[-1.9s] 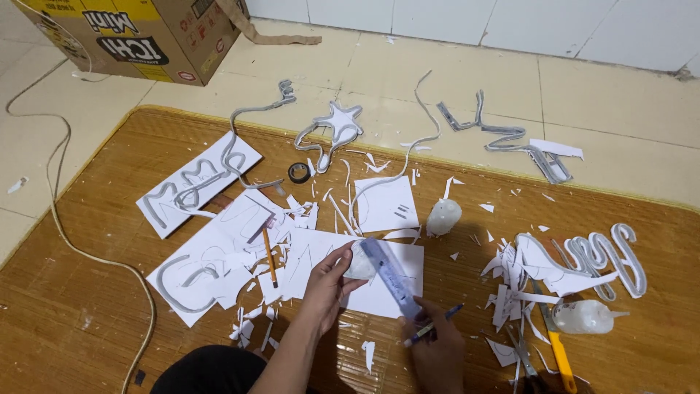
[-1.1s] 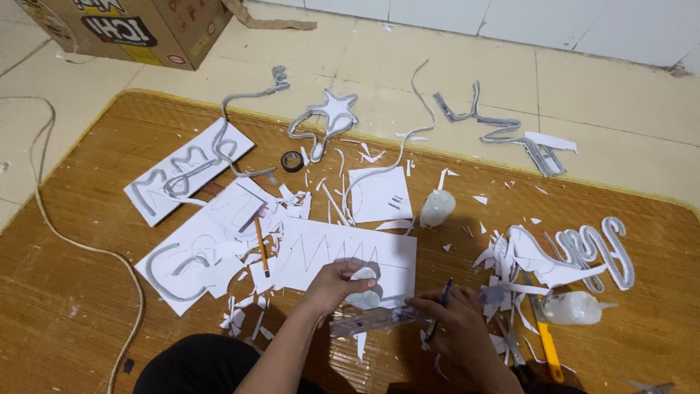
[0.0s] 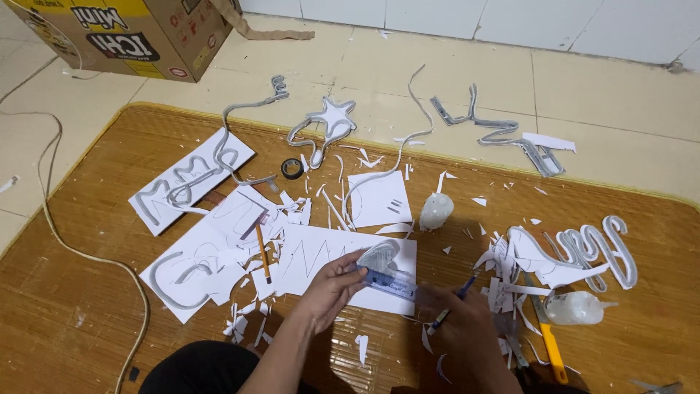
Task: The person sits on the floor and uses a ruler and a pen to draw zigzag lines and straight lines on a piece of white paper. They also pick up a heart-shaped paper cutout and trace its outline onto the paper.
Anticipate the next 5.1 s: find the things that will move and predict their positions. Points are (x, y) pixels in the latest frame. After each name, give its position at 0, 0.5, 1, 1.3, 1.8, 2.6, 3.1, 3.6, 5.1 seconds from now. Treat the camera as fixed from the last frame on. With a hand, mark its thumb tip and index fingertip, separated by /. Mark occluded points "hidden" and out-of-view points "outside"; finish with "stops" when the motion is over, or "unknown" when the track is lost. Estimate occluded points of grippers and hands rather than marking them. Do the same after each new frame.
clear blue plastic ruler: (429, 297) (423, 296) (423, 299) (425, 297) (424, 295) (425, 297) (425, 292) (427, 291) (408, 315)
left hand: (362, 276)/(366, 252) (363, 270)/(368, 242) (354, 263)/(359, 243) (354, 261)/(360, 241) (365, 279)/(365, 234) (364, 278)/(362, 233) (363, 274)/(362, 236) (364, 273)/(364, 235) (361, 262)/(367, 253)
right hand: (424, 315)/(423, 293) (420, 312)/(420, 290) (418, 311)/(416, 289) (419, 312)/(419, 288) (422, 313)/(422, 289) (421, 313)/(422, 290) (424, 312)/(426, 287) (426, 312)/(426, 283) (407, 314)/(403, 297)

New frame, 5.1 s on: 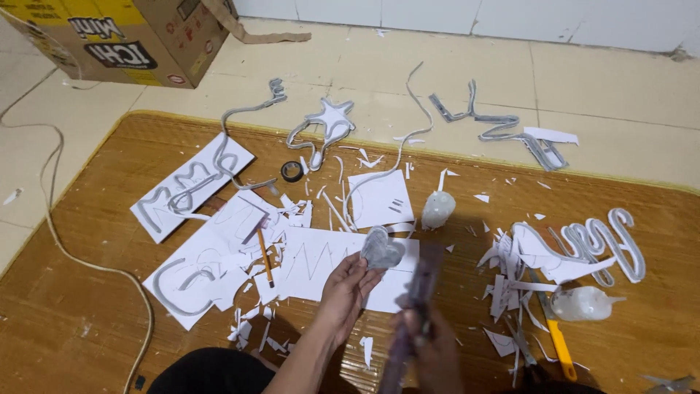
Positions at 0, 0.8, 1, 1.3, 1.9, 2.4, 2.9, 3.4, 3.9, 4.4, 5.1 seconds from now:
clear blue plastic ruler: (410, 317) (406, 293) (408, 297) (415, 296) (419, 269) (422, 264) (422, 265) (422, 263) (423, 262) (423, 263) (421, 278)
blue pen: hidden (417, 302) (416, 299) (424, 298) (425, 269) (434, 266) (435, 266) (434, 265) (435, 264) (434, 264) (430, 272)
gray heart-shaped cutout: (382, 250) (359, 267) (354, 252) (369, 249) (368, 234) (371, 232) (373, 231) (375, 232) (376, 232) (376, 233) (379, 223)
left hand: (361, 265)/(368, 255) (373, 270)/(370, 254) (368, 267)/(361, 226) (372, 255)/(376, 232) (365, 235)/(371, 223) (364, 232)/(371, 220) (365, 232)/(372, 219) (365, 232)/(372, 219) (365, 232)/(372, 219) (366, 234)/(372, 220) (346, 221)/(369, 211)
right hand: (410, 317)/(405, 299) (399, 306)/(394, 265) (401, 307)/(389, 270) (406, 304)/(399, 283) (402, 274)/(404, 264) (409, 272)/(412, 267) (409, 272)/(413, 266) (409, 270)/(413, 264) (408, 268)/(413, 264) (409, 269)/(413, 263) (406, 283)/(410, 273)

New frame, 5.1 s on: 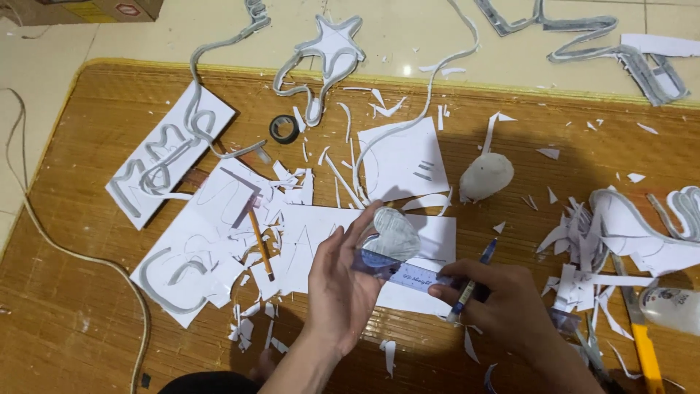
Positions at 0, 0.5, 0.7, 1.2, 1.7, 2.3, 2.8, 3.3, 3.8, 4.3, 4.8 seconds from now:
clear blue plastic ruler: (459, 289) (460, 289) (459, 289) (460, 289) (460, 289) (460, 289) (462, 289) (487, 259) (418, 290) (404, 303) (402, 309)
blue pen: (472, 281) (473, 282) (473, 280) (473, 279) (473, 279) (473, 279) (474, 279) (506, 267) (449, 291) (454, 267) (458, 269)
gray heart-shaped cutout: (393, 235) (393, 236) (395, 235) (396, 235) (396, 236) (397, 235) (398, 235) (341, 217) (280, 210) stops
left hand: (342, 234)/(380, 203) (341, 236)/(380, 204) (341, 236)/(380, 204) (342, 237)/(381, 204) (342, 238)/(379, 205) (342, 237)/(381, 204) (343, 237)/(381, 204) (339, 222)/(330, 193) (400, 253)/(383, 199) (416, 298)/(402, 236) (409, 312)/(403, 243)
right hand: (437, 297)/(444, 279) (437, 297)/(444, 280) (437, 297)/(443, 280) (438, 296)/(444, 280) (436, 297)/(444, 281) (437, 296)/(442, 279) (437, 296)/(444, 282) (473, 258)/(470, 248) (421, 295)/(427, 281) (427, 280)/(432, 250) (427, 279)/(435, 256)

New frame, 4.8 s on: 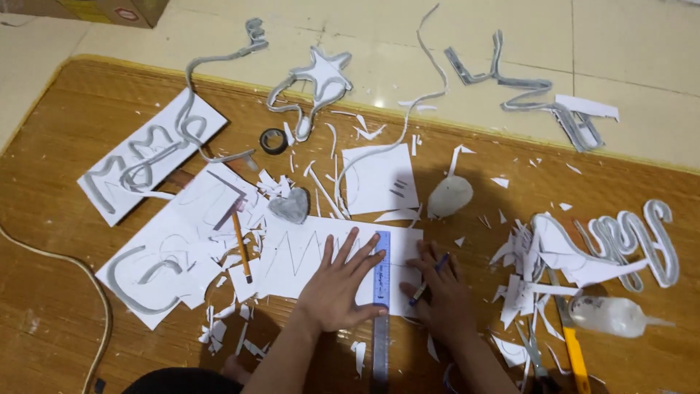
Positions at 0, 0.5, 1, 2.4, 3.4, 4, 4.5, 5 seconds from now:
clear blue plastic ruler: (382, 312) (380, 316) (370, 315) (375, 307) (368, 300) (426, 273) (438, 271) (452, 255)
blue pen: (430, 279) (431, 280) (433, 279) (437, 280) (451, 281) (503, 290) (528, 266) (544, 257)
left hand: (389, 313)/(384, 253) (387, 321)/(385, 258) (379, 320)/(376, 258) (385, 311)/(378, 254) (322, 236)/(327, 224) (334, 245)/(337, 235) (411, 314)/(416, 302) (425, 314)/(415, 268)
right hand: (403, 288)/(411, 267) (405, 287)/(412, 266) (407, 285)/(414, 266) (412, 283)/(421, 264) (428, 285)/(434, 264) (480, 286)/(487, 273) (500, 278)/(506, 262) (504, 260)/(524, 244)

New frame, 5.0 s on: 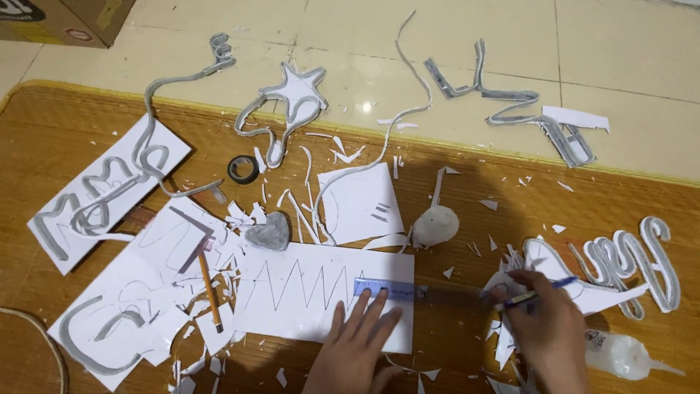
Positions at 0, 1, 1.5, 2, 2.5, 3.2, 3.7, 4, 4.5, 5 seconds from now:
clear blue plastic ruler: (435, 293) (444, 293) (466, 320) (436, 336) outside (362, 342) (452, 352) (519, 337) (477, 321) (331, 308)
blue pen: (534, 293) (479, 306) (500, 339) (479, 360) (375, 372) (387, 352) (453, 353) (518, 348) (502, 348) (345, 338)
white sheet with zigzag drawing: (326, 295) (326, 295) (326, 295) (311, 312) (71, 313) (122, 332) (160, 323) (173, 326) (229, 347) (152, 291)
left hand: (407, 365)/(396, 310) (371, 351)/(349, 274) (342, 341)/(344, 244) (313, 296)/(317, 256) (13, 360)/(22, 341) (59, 348)/(71, 337) (107, 336)/(110, 331) (121, 339)/(123, 332) (197, 331)/(183, 305) (73, 328)/(84, 308)
right hand: (491, 298)/(511, 278) (451, 318)/(453, 310) (470, 336)/(469, 324) (450, 360)/(450, 345) outside/(362, 385) (382, 360)/(378, 347) (440, 358)/(438, 336) (507, 354)/(510, 339) (479, 346)/(486, 337) (332, 351)/(333, 332)

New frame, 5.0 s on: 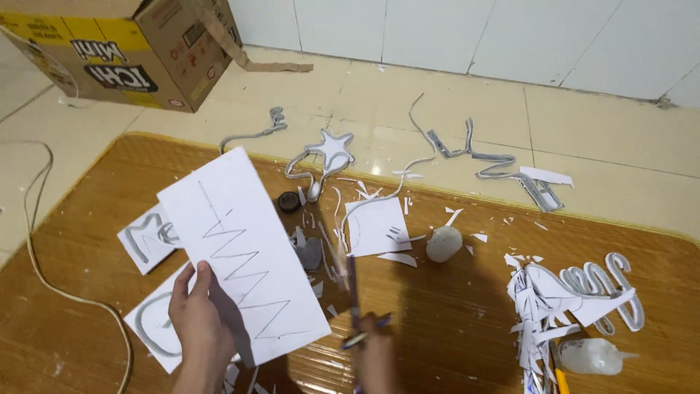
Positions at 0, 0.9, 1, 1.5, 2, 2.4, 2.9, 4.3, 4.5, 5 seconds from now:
clear blue plastic ruler: (354, 306) (484, 302) (460, 312) (460, 310) (455, 310) (459, 307) (456, 306) (434, 311) (428, 321) (419, 315)
blue pen: (365, 332) (513, 331) (495, 334) (472, 311) (471, 308) (470, 307) (483, 310) (468, 314) (458, 322) (453, 309)
white sheet with zigzag drawing: (243, 258) (364, 302) (367, 302) (369, 306) stops
left hand: (202, 269)/(198, 265) (378, 282)/(375, 251) (375, 284)/(370, 259) (383, 339)/(372, 288) (349, 349)/(367, 302) (396, 334)/(392, 295) (396, 331)/(384, 290) (397, 327)/(374, 283) (401, 327)/(376, 282) (399, 329)/(383, 287)
right hand: (355, 343)/(355, 327) (493, 325)/(491, 315) (475, 332)/(472, 322) (456, 309)/(456, 309) (449, 312)/(454, 304) (449, 311)/(453, 302) (461, 322)/(465, 301) (444, 312)/(450, 310) (442, 328)/(441, 321) (442, 320)/(436, 310)

